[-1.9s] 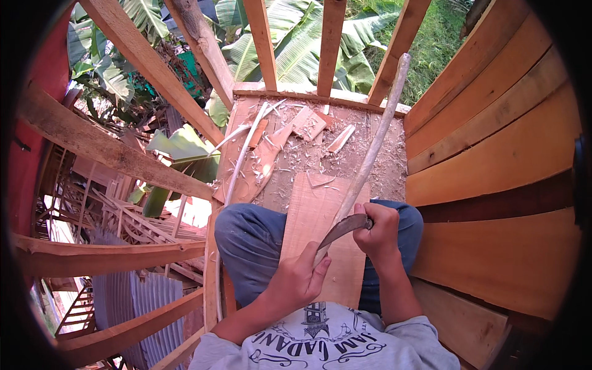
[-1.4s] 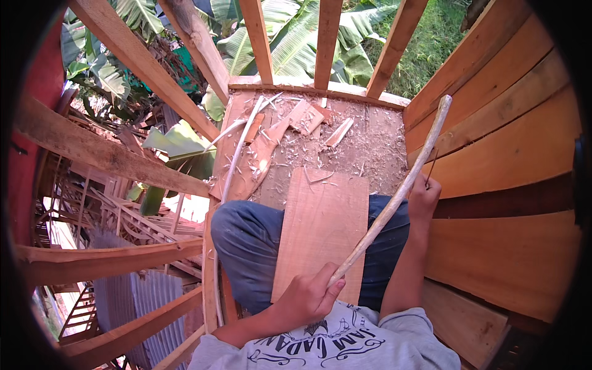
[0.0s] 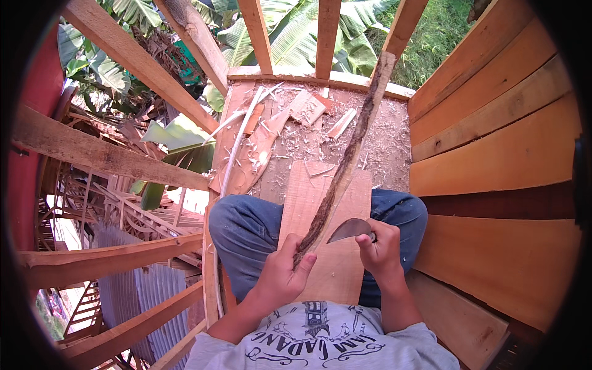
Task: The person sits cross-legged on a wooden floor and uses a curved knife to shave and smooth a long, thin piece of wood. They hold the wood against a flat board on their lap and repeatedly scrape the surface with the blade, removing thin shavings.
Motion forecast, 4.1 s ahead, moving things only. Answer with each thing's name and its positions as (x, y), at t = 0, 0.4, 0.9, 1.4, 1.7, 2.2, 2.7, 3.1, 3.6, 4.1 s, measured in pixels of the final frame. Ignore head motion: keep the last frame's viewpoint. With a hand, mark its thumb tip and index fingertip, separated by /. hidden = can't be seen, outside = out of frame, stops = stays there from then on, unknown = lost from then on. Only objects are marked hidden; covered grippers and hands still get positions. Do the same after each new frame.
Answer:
long thin wooden stick: (349, 162) (408, 202) (333, 182) (263, 171) (268, 196) (286, 266) (316, 209) (315, 207) stops
curved knife: (357, 228) (358, 225) (359, 222) (383, 221) (415, 219) (427, 237) (399, 192) (311, 229) (328, 215) (345, 201)
left hand: (316, 257)/(306, 248) (341, 297)/(336, 284) (314, 246)/(320, 251) (307, 215)/(316, 207) (327, 232)/(332, 217) (280, 272)/(264, 244) (281, 260)/(270, 266) (285, 258)/(275, 265) stops
right hand: (356, 232)/(373, 236) (421, 183)/(416, 200) (363, 230)/(357, 241) (348, 250)/(339, 256) (376, 249)/(366, 247) (401, 263)/(387, 261) (402, 198)/(391, 225) (315, 239)/(339, 242) (327, 230)/(352, 236) (342, 216)/(364, 223)

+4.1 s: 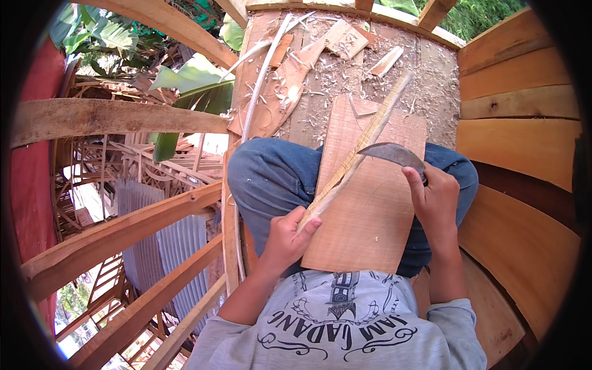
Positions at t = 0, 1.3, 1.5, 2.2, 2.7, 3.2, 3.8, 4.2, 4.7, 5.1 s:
long thin wooden stick: (356, 155) (359, 153) (358, 147) (359, 152) (361, 155) (355, 153) (362, 159) (362, 165) (360, 162) (367, 167)
curved knife: (399, 154) (451, 124) (400, 158) (366, 166) (385, 157) (361, 182) (360, 192) (352, 197) (354, 195) (381, 181)
left hand: (322, 219)/(304, 227) (319, 225)/(303, 231) (318, 222)/(303, 227) (315, 228)/(302, 231) (314, 230)/(301, 233) (312, 229)/(299, 233) (312, 233)/(301, 234) stops
right hand: (396, 173)/(416, 184) (444, 135)/(451, 160) (403, 171)/(421, 184) (376, 175)/(400, 182) (379, 180)/(403, 184) (358, 201)/(385, 194) (359, 205)/(381, 198) (362, 200)/(387, 194) (361, 201)/(383, 196) (374, 195)/(394, 193)

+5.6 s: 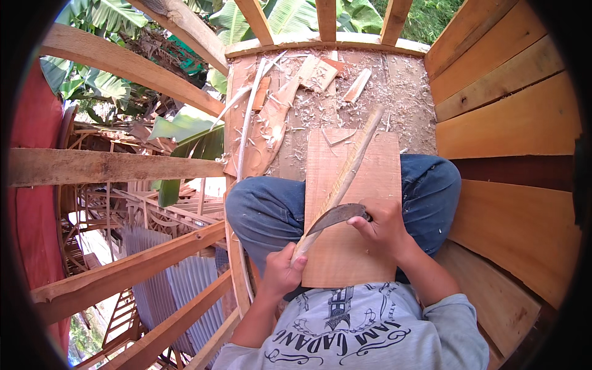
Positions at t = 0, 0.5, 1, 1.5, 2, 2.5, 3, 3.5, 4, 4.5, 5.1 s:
long thin wooden stick: (340, 186) (351, 188) (354, 189) (349, 188) (350, 187) (343, 185) (351, 187) (348, 188) (348, 185) (358, 195) (357, 194)
curved knife: (342, 213) (368, 184) (366, 192) (349, 214) (356, 193) (347, 204) (359, 193) (364, 179) (362, 189) (382, 179) (369, 199)
right hand: (343, 223)/(365, 217) (365, 199)/(390, 199) (360, 210)/(383, 205) (351, 224)/(374, 215) (357, 202)/(376, 201) (358, 199)/(380, 197) (366, 195)/(383, 194) (359, 195)/(374, 198) (362, 204)/(372, 203) (370, 203)/(383, 203) (370, 205)/(387, 204)

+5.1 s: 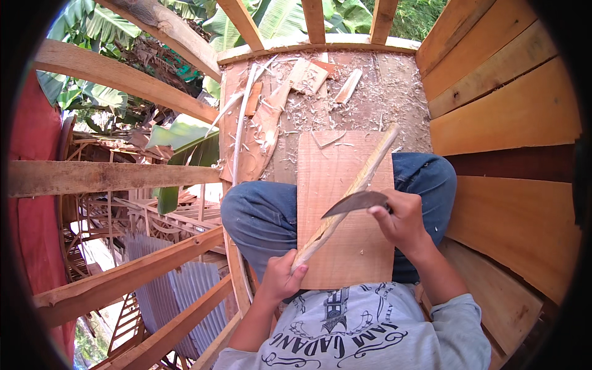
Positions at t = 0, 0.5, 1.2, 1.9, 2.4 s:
long thin wooden stick: (352, 195) (347, 195) (340, 194) (308, 222) (319, 219)
curved knife: (362, 200) (369, 183) (368, 188) (356, 197) (349, 174)
left hand: (309, 263)/(299, 263) (308, 262)/(297, 265) (302, 262)/(291, 266) (281, 278)/(266, 285) (284, 273)/(269, 282)
right hand: (363, 206)/(381, 205) (367, 198)/(386, 197) (376, 190)/(393, 193) (359, 209)/(386, 213) (354, 187)/(380, 189)

